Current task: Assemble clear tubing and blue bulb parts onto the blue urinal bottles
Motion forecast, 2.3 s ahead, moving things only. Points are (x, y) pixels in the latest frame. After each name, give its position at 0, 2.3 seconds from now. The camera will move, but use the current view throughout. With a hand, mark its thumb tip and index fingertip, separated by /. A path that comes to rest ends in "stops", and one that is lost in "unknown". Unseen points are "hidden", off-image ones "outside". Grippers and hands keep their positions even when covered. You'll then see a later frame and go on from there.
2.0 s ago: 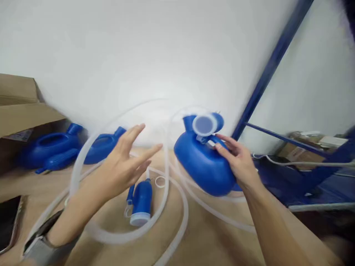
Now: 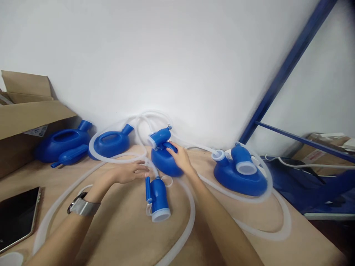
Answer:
blue urinal bottle with bulb and tubing attached: (166, 160) (175, 159)
blue bulb funnel with white rim: (159, 199) (181, 186)
clear tubing with cap: (192, 211) (189, 230)
left hand: (150, 174)/(150, 172) (124, 179)/(127, 179)
right hand: (168, 147)/(166, 140) (186, 170)/(180, 166)

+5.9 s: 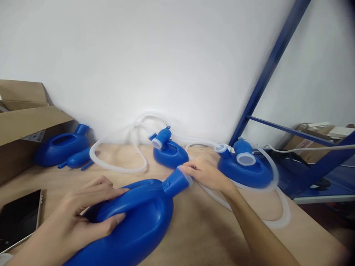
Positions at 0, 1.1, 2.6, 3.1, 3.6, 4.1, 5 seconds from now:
blue urinal bottle: hidden (153, 223) (127, 216) (130, 215) stops
clear tubing with cap: (214, 196) (228, 205) (241, 199) (240, 197) (238, 194) stops
small white ring: (165, 187) (165, 187) (179, 176) (173, 181) stops
right hand: (178, 165)/(191, 178) (181, 183)/(182, 180) (176, 184)/(180, 173) (174, 196)/(166, 175) (174, 198)/(165, 175) (176, 193)/(165, 176) (176, 195)/(165, 176)

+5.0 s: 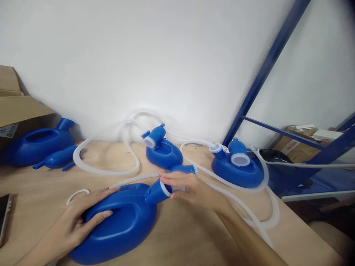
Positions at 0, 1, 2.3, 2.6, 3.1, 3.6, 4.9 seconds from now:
blue urinal bottle: (118, 223) (118, 223) (118, 224) (130, 227) (134, 228) (133, 227) (126, 219)
clear tubing with cap: (236, 199) (234, 197) (234, 199) (233, 198) (235, 200) (234, 201) (211, 200)
small white ring: (165, 187) (166, 186) (166, 188) (179, 195) stops
left hand: (108, 210)/(116, 187) (107, 212)/(115, 189) (108, 213)/(115, 189) (116, 224)/(125, 197) (119, 225)/(127, 197) (122, 222)/(128, 196) (88, 194)/(90, 196)
right hand: (169, 200)/(157, 178) (167, 200)/(159, 172) (171, 195)/(160, 183) (175, 172)/(156, 189) (164, 168)/(156, 176) (168, 165)/(157, 174) (187, 175)/(185, 179)

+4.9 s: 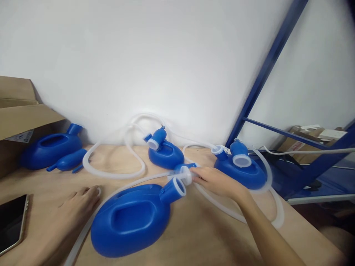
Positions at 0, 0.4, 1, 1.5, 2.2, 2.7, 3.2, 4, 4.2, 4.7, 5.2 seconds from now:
blue urinal bottle: (131, 219) (131, 220) (138, 217) (139, 217) (140, 215) (141, 216) (141, 217) (141, 220) stops
clear tubing with cap: (214, 201) (220, 205) (245, 223) (238, 220) (225, 195) (223, 196) (221, 193) (230, 198) (231, 200) (229, 201) (223, 199)
left hand: (97, 194)/(98, 197) (115, 196)/(123, 185) (151, 204)/(150, 187) (151, 203)/(148, 187) (151, 204)/(148, 186) (153, 204)/(147, 186) (153, 205)/(147, 188) (155, 204)/(146, 194) (154, 206)/(145, 193) (155, 206)/(147, 193) (154, 206)/(148, 190)
right hand: (190, 176)/(187, 181) (204, 168)/(197, 169) (187, 203)/(183, 187) (188, 202)/(174, 181) (170, 206)/(176, 185) (173, 199)/(174, 187) (183, 205)/(174, 180) (183, 187)/(169, 173) (183, 186)/(171, 171) (172, 191)/(171, 170) (173, 190)/(170, 172)

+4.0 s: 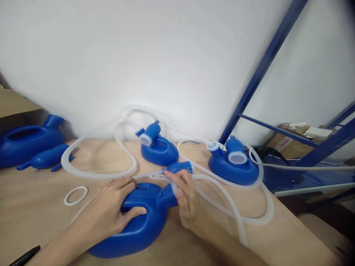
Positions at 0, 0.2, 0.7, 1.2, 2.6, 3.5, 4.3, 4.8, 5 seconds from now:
clear tubing with cap: (229, 198) (230, 200) (228, 202) (222, 200) (223, 202) (210, 183) (213, 189) stops
left hand: (147, 206)/(137, 194) (146, 207)/(136, 193) (147, 208)/(138, 193) (145, 207)/(140, 190) (146, 206)/(139, 189) (148, 206)/(138, 194) (158, 195)/(144, 196) (159, 194)/(148, 200) (158, 195)/(148, 200)
right hand: (178, 187)/(163, 172) (178, 186)/(166, 169) (166, 191)/(165, 168) (167, 190)/(164, 171) (167, 187)/(166, 171) (165, 206)/(164, 190) (163, 196)/(162, 203) stops

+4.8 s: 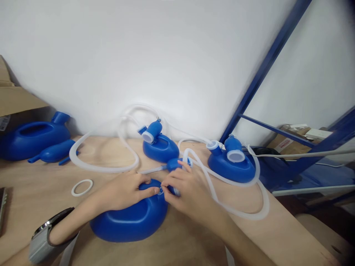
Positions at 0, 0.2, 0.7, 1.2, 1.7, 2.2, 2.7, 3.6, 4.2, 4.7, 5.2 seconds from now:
blue urinal bottle: (131, 212) (131, 212) (131, 212) (131, 214) (132, 212) (139, 237) (149, 216) (151, 197) (165, 188) (165, 188) (167, 190)
blue bulb funnel with white rim: (175, 163) (175, 163) (175, 163) (175, 163) (175, 163) (175, 163) (175, 163) (249, 131) (215, 157) (167, 124) (170, 153)
clear tubing with cap: (210, 183) (210, 183) (210, 183) (210, 183) (210, 184) (222, 192) (218, 191) (217, 198) (217, 206) (233, 218) (229, 215)
left hand: (160, 187)/(149, 193) (159, 188)/(149, 193) (157, 190)/(151, 191) (159, 191)/(150, 195) (158, 187)/(151, 192) (162, 241)/(158, 212) (169, 207)/(165, 191) (168, 187)/(166, 174) (171, 163)/(168, 145) (154, 149)/(146, 145) (148, 172)/(160, 160)
right hand: (166, 186)/(164, 194) (165, 187)/(165, 195) (164, 185)/(156, 185) (164, 185)/(159, 189) (163, 185)/(161, 189) (205, 155)/(201, 151) (189, 169)/(186, 154) (266, 131)/(269, 123) (216, 150)/(213, 134) (187, 170)/(191, 140) (179, 180)/(184, 173)

